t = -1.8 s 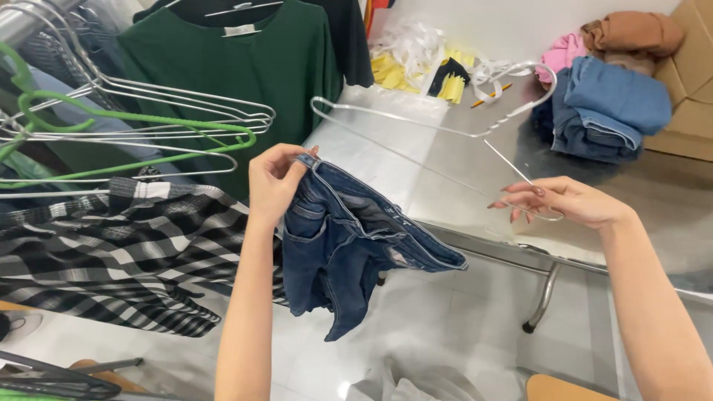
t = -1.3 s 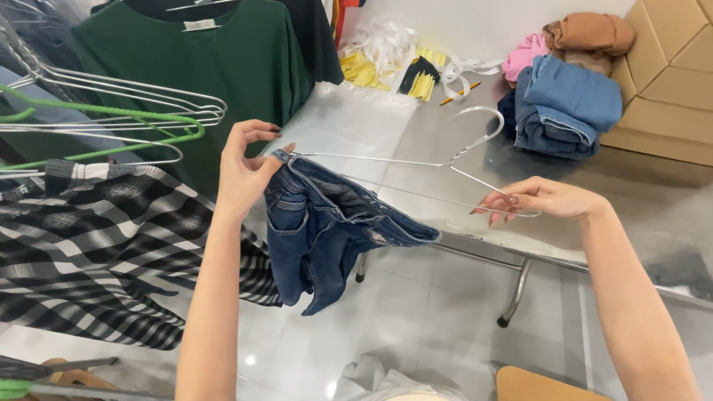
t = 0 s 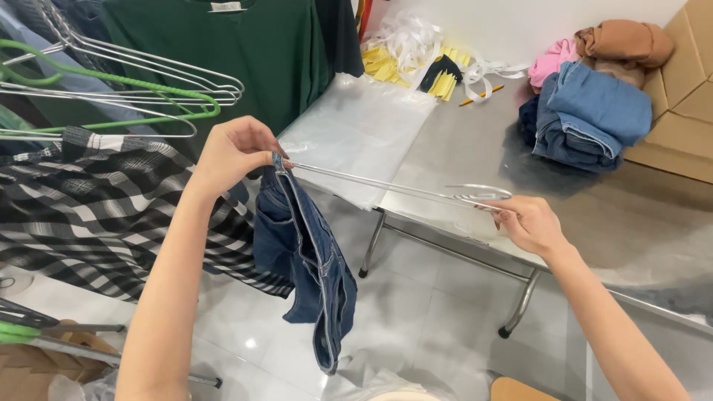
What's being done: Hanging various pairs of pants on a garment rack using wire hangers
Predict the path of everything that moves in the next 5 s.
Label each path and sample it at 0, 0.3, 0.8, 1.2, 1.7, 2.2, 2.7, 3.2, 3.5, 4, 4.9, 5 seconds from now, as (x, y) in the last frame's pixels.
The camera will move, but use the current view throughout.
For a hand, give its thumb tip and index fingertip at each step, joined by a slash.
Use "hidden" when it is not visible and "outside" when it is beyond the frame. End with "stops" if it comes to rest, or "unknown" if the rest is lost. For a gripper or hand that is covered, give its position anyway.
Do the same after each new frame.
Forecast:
dark blue jeans: (306, 254) (308, 235) (323, 250) (321, 274) (316, 236) (309, 231) (306, 251) (322, 268) (338, 265) (356, 261) (380, 219) (370, 217)
silver wire hanger: (407, 189) (407, 184) (419, 197) (426, 186) (418, 184) (420, 199) (404, 205) (405, 215) (426, 207) (449, 192) (438, 113) (433, 98)
left hand: (293, 165)/(285, 147) (289, 157)/(288, 149) (297, 164)/(289, 151) (300, 169)/(305, 158) (287, 147)/(294, 138) (301, 146)/(305, 139) (297, 163)/(307, 155) (303, 172)/(310, 171) (320, 175)/(329, 177) (336, 154)/(352, 157) (319, 95)/(347, 104) (291, 92)/(327, 102)
right hand: (499, 209)/(480, 204) (493, 201)/(477, 200) (508, 215)/(487, 207) (512, 206)/(489, 222) (504, 210)/(483, 201) (510, 226)/(495, 212) (487, 231)/(481, 221) (466, 232)/(461, 231) (448, 213)/(445, 218) (501, 181)/(488, 206) (449, 236)/(448, 216) (480, 234)/(477, 228)

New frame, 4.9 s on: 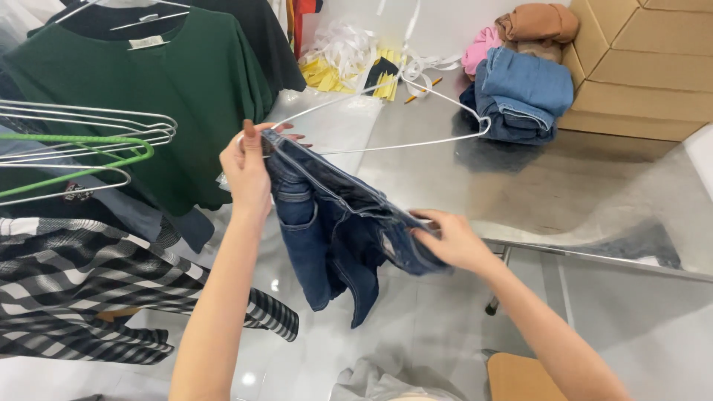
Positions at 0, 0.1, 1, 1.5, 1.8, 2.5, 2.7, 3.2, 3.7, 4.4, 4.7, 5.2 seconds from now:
dark blue jeans: (340, 228) (331, 229) (353, 239) (358, 229) (350, 232) (355, 262) (359, 259) (359, 246) (354, 243) (355, 274) (342, 269) (307, 243)
silver wire hanger: (373, 117) (365, 104) (342, 122) (351, 129) (337, 136) (344, 170) (342, 166) (338, 159) (352, 167) (343, 199) (314, 192) (260, 159)
bunch of green and wire hangers: (72, 145) (72, 145) (72, 145) (72, 145) (72, 145) (72, 145) (72, 145) (72, 145) (72, 145) (72, 145) (72, 145) outside
left hand: (251, 118)/(284, 122) (222, 120)/(263, 124) (168, 144)/(205, 150) (177, 154)/(214, 159) (173, 157)/(207, 163) (209, 163)/(233, 176) (209, 165)/(232, 174) (208, 166)/(231, 179) (212, 165)/(243, 177) (230, 160)/(235, 162) (170, 147)/(166, 139) (181, 169)/(181, 152)
right hand: (412, 232)/(408, 212) (441, 224)/(437, 218) (503, 172)/(530, 155) (515, 169)/(517, 148) (514, 167)/(505, 150) (495, 227)/(480, 227) (491, 211)/(485, 215) (494, 175)/(482, 189) (480, 186)/(465, 189) (400, 241)/(383, 225) (364, 229)/(346, 213) (293, 186)/(275, 170)

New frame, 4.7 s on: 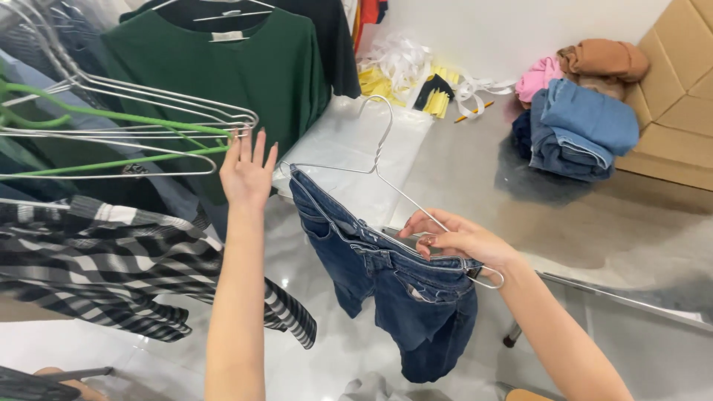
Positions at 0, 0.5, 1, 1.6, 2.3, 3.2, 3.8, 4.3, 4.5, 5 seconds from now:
dark blue jeans: (384, 278) (342, 246) (276, 163) (264, 174) (263, 187) stops
silver wire hanger: (379, 200) (312, 157) (201, 55) (143, 64) (250, 101) stops
bunch of green and wire hangers: (123, 128) (129, 138) (109, 147) (93, 147) (212, 152) stops
left hand: (237, 138)/(233, 129) (247, 161)/(246, 144) (249, 161)/(248, 149) (243, 159)/(243, 150) (288, 183)/(290, 175) (408, 210)/(414, 215) (481, 168)/(486, 175) (503, 157)/(505, 162) (506, 153)/(507, 160) (511, 158)/(508, 160)
right hand: (429, 245)/(409, 225) (357, 192)/(339, 173) (266, 99)/(244, 76) (213, 98)/(184, 83) (338, 135)/(325, 121) (541, 286)/(537, 275) (576, 216)/(571, 210) (545, 141)/(579, 119) (527, 159)/(576, 121) (535, 156)/(577, 130)

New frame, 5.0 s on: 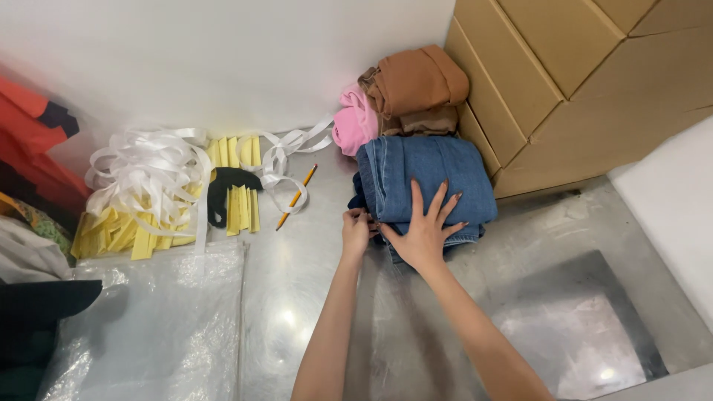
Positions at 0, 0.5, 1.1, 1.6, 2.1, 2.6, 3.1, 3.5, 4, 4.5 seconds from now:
light blue jeans: (427, 180) (445, 181) (460, 246) outside outside outside outside outside outside outside
left hand: (363, 212)/(362, 210) (373, 216)/(376, 205) (360, 213)/(425, 198) (287, 330)/(340, 286) outside outside outside outside outside outside
right hand: (383, 225)/(414, 180) (451, 181)/(465, 175) (468, 265)/(489, 227) (399, 391)/(385, 353) outside outside outside/(430, 391) outside/(529, 395) outside outside/(437, 400)

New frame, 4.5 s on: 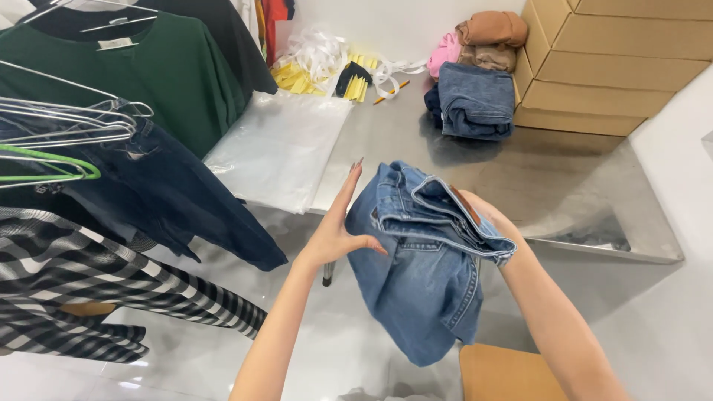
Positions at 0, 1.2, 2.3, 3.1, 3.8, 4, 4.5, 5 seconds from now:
light blue jeans: (423, 254) (410, 181) (416, 249) (383, 241) (328, 266) (306, 266) (223, 246) (206, 254)
left hand: (392, 249)/(361, 163) (415, 223)/(401, 178) (279, 223)/(308, 215) (264, 221)/(271, 214) (216, 232)/(227, 222) (215, 216)/(225, 207) (192, 196)/(198, 192) (160, 194)/(166, 188)
right hand: (445, 188)/(444, 200) (429, 178)/(404, 196) (531, 150)/(522, 157) (487, 156)/(491, 167) (409, 147)/(411, 165) (380, 184)/(396, 193) (219, 141)/(213, 136) (118, 134)/(134, 134)

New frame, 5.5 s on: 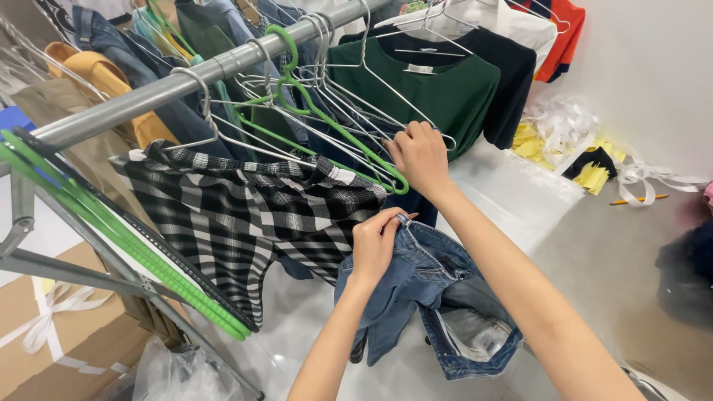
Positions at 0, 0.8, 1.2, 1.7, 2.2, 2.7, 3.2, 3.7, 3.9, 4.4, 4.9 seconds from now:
light blue jeans: (423, 290) (425, 288) (461, 312) (479, 343) (461, 363) (458, 362) (477, 360) (515, 382) (525, 392) outside (548, 364)
silver wire hanger: (343, 115) (362, 97) (462, 131) (610, 300) (609, 342) (593, 327) (601, 344) (616, 344) (610, 339) (676, 336) (652, 279)
left hand: (397, 215)/(406, 215) (411, 217)/(420, 215) (448, 239)/(458, 234) (453, 234)/(459, 225) (454, 251)/(458, 250) (462, 250)/(466, 257) (478, 264)/(482, 259) (510, 290)/(512, 289) (518, 296)/(523, 293) (586, 288)/(605, 285) (556, 228)/(567, 247)
right hand: (390, 143)/(402, 149) (426, 129)/(419, 128) (556, 180)/(537, 180) outside/(674, 376) outside outside (635, 359)/(626, 366) (652, 323)/(639, 354) (661, 318)/(647, 346) (703, 304)/(689, 335) (578, 353)/(677, 323)

